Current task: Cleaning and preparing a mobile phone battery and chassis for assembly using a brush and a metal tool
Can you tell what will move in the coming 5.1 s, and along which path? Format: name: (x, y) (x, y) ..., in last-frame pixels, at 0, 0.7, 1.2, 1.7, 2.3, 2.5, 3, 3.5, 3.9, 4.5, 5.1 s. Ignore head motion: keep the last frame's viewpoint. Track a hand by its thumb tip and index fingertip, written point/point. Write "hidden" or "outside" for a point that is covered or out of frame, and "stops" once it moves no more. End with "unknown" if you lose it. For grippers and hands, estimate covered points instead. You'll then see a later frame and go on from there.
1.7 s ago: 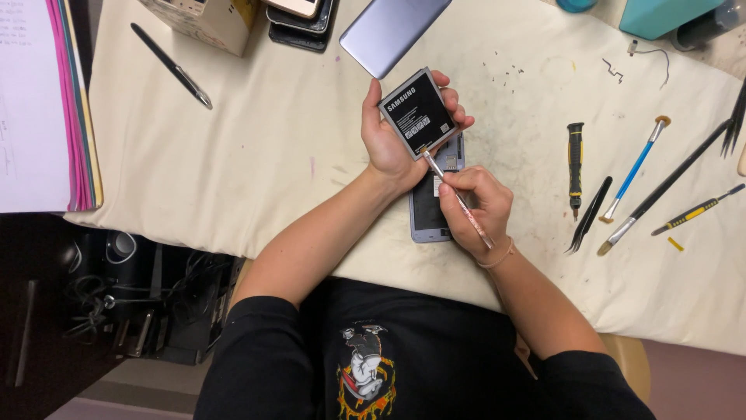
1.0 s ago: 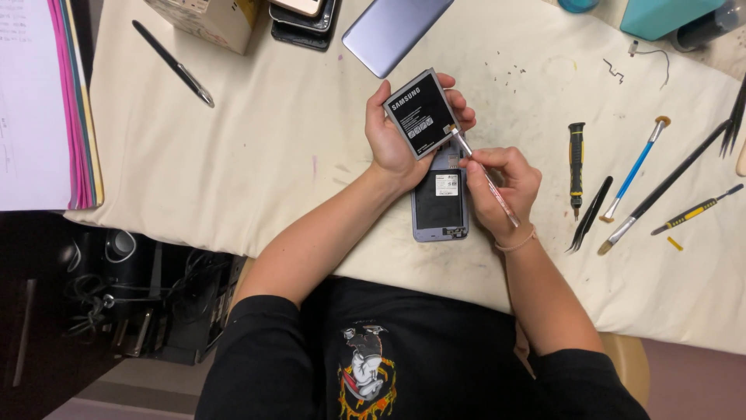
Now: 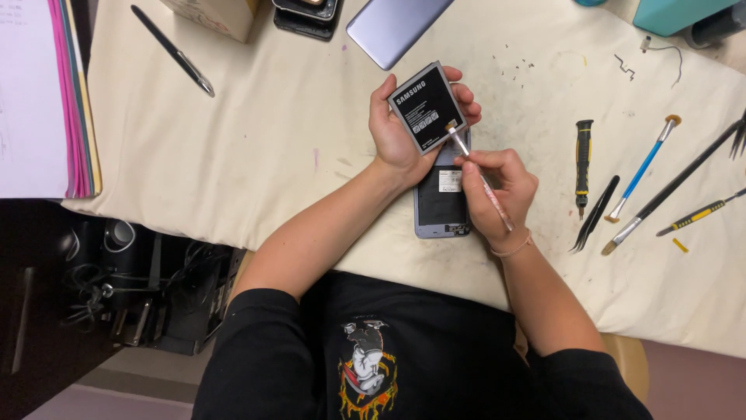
small pink-and-white brush: (480, 176) (455, 196) (450, 199) (462, 184) (463, 181) (478, 170) (484, 167) (483, 166) (464, 176) (450, 187) (461, 175)
right hand: (468, 162)/(471, 158) (441, 181)/(441, 179) (438, 193)/(438, 179) (458, 179)/(450, 167) (459, 177)/(452, 166) (475, 165)/(468, 152) (480, 161)/(474, 148) (480, 160)/(476, 148) (462, 173)/(456, 161) (448, 183)/(440, 174) (460, 172)/(453, 159)

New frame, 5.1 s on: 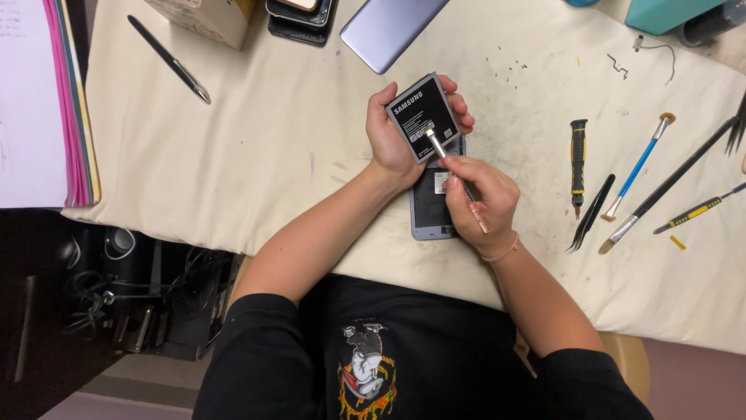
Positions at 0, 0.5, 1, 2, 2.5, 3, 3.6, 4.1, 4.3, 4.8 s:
small pink-and-white brush: (456, 177) (479, 165) (477, 166) (446, 182) (451, 174) (465, 154) (468, 152) (468, 154) (467, 154) (448, 173)
right hand: (454, 175)/(447, 162) (477, 159)/(474, 145) (474, 162)/(471, 148) (455, 188)/(436, 164) (460, 181)/(444, 157) (479, 166)/(465, 140) (480, 167)/(469, 140) (477, 167)/(467, 140) (475, 167)/(466, 138) (456, 180)/(440, 154)

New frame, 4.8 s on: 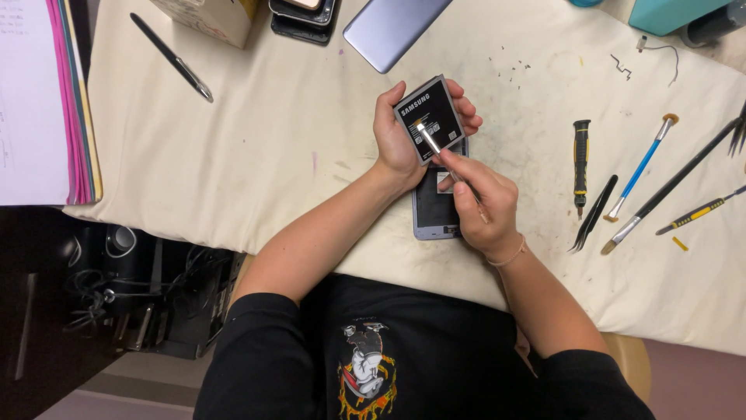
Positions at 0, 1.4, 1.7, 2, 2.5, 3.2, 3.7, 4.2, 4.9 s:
small pink-and-white brush: (452, 173) (443, 177) (451, 169) (453, 168) (459, 165) (475, 151) (459, 164) (448, 172) (459, 164)
left hand: (403, 82)/(455, 96) (405, 83)/(457, 95) (405, 83)/(458, 96) (405, 84)/(456, 97) (405, 85)/(457, 98) (408, 88)/(469, 96) (409, 90)/(469, 98) (412, 91)/(470, 98) (414, 95)/(473, 88)
right hand: (460, 180)/(444, 154) (450, 186)/(434, 159) (457, 181)/(443, 153) (461, 177)/(448, 149) (467, 174)/(456, 147) (485, 165)/(475, 134) (470, 177)/(458, 146) (460, 183)/(444, 153) (469, 176)/(455, 146)

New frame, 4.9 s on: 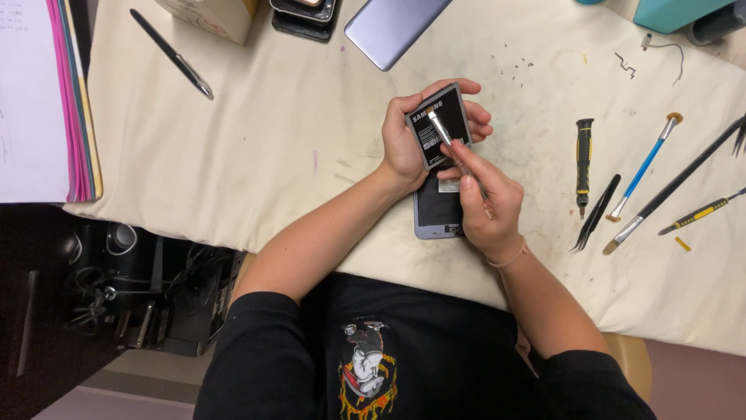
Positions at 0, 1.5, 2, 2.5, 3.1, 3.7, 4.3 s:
small pink-and-white brush: (460, 163) (474, 154) (458, 169) (449, 174) (666, 133) (667, 172) (667, 172)
blue double-ended brush: (645, 166) (645, 166) (645, 166) (645, 166) (645, 166) (645, 166) (722, 200)
left hand: (415, 93)/(475, 86) (422, 97)/(470, 96) (427, 100)/(475, 99) (428, 97)/(475, 99) (410, 81)/(470, 92) (422, 91)/(473, 97) (427, 79)/(492, 90)
right hand: (470, 175)/(456, 145) (482, 169)/(474, 137) (467, 182)/(455, 151) (458, 187)/(443, 155) (615, 177)/(632, 155) (632, 217)/(623, 218) (703, 191)/(691, 190)

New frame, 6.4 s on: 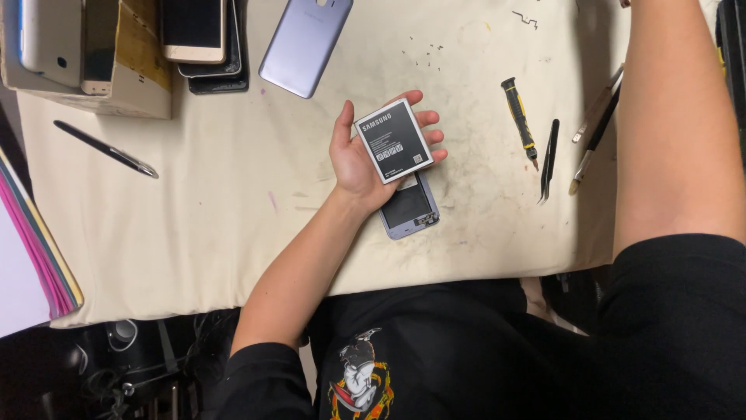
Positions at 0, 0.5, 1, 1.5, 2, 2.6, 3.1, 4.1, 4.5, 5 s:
black Samsung phone battery: (394, 141) (391, 140) (368, 132) (358, 127) (356, 125) (358, 125) (355, 126) (361, 129) stops
blue double-ended brush: hidden hidden hidden (489, 122) (464, 157) (462, 165) (450, 178) (463, 158) (457, 167) (446, 179)
left hand: (350, 102)/(420, 91) (350, 110)/(418, 91) (313, 104)/(376, 81) (303, 109)/(366, 84) (309, 108)/(361, 83) (320, 108)/(376, 82) (302, 108)/(376, 95) (301, 110)/(391, 82) (327, 104)/(396, 87) (341, 110)/(396, 101)

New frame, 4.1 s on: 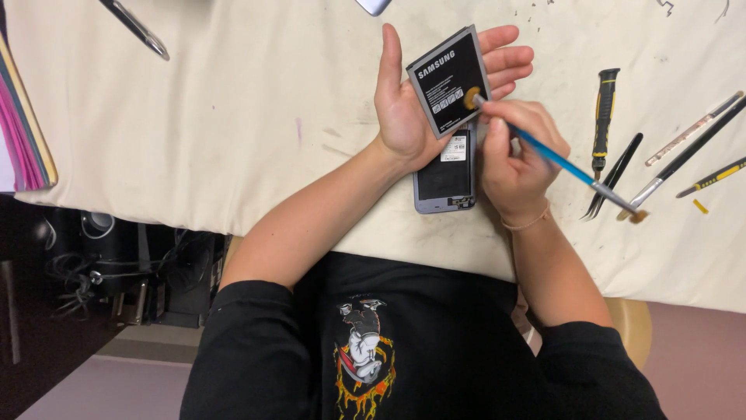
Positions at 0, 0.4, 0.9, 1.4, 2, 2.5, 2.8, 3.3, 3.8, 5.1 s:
black Samsung phone battery: (449, 82) (451, 84) (456, 88) (457, 92) (455, 94) (455, 96) (459, 97) (461, 97) (468, 101) (467, 108)
blue double-ended brush: (555, 157) (545, 165) (524, 175) (531, 170) (520, 175) (544, 162) (561, 156) (541, 164) (531, 173) (591, 143)
left hand: (383, 31)/(514, 32) (419, 34)/(518, 41) (437, 49)/(512, 60) (438, 51)/(511, 67) (435, 54)/(507, 71) (436, 54)/(511, 63) (440, 58)/(517, 65) (441, 51)/(521, 70) (455, 67)/(522, 80) (458, 53)/(519, 94)
right hand: (502, 117)/(487, 108) (498, 119)/(483, 111) (474, 134)/(462, 124) (480, 129)/(466, 117) (483, 124)/(469, 116) (498, 108)/(488, 100) (508, 106)/(497, 92) (485, 123)/(472, 109) (477, 131)/(465, 116) (536, 95)/(529, 79)

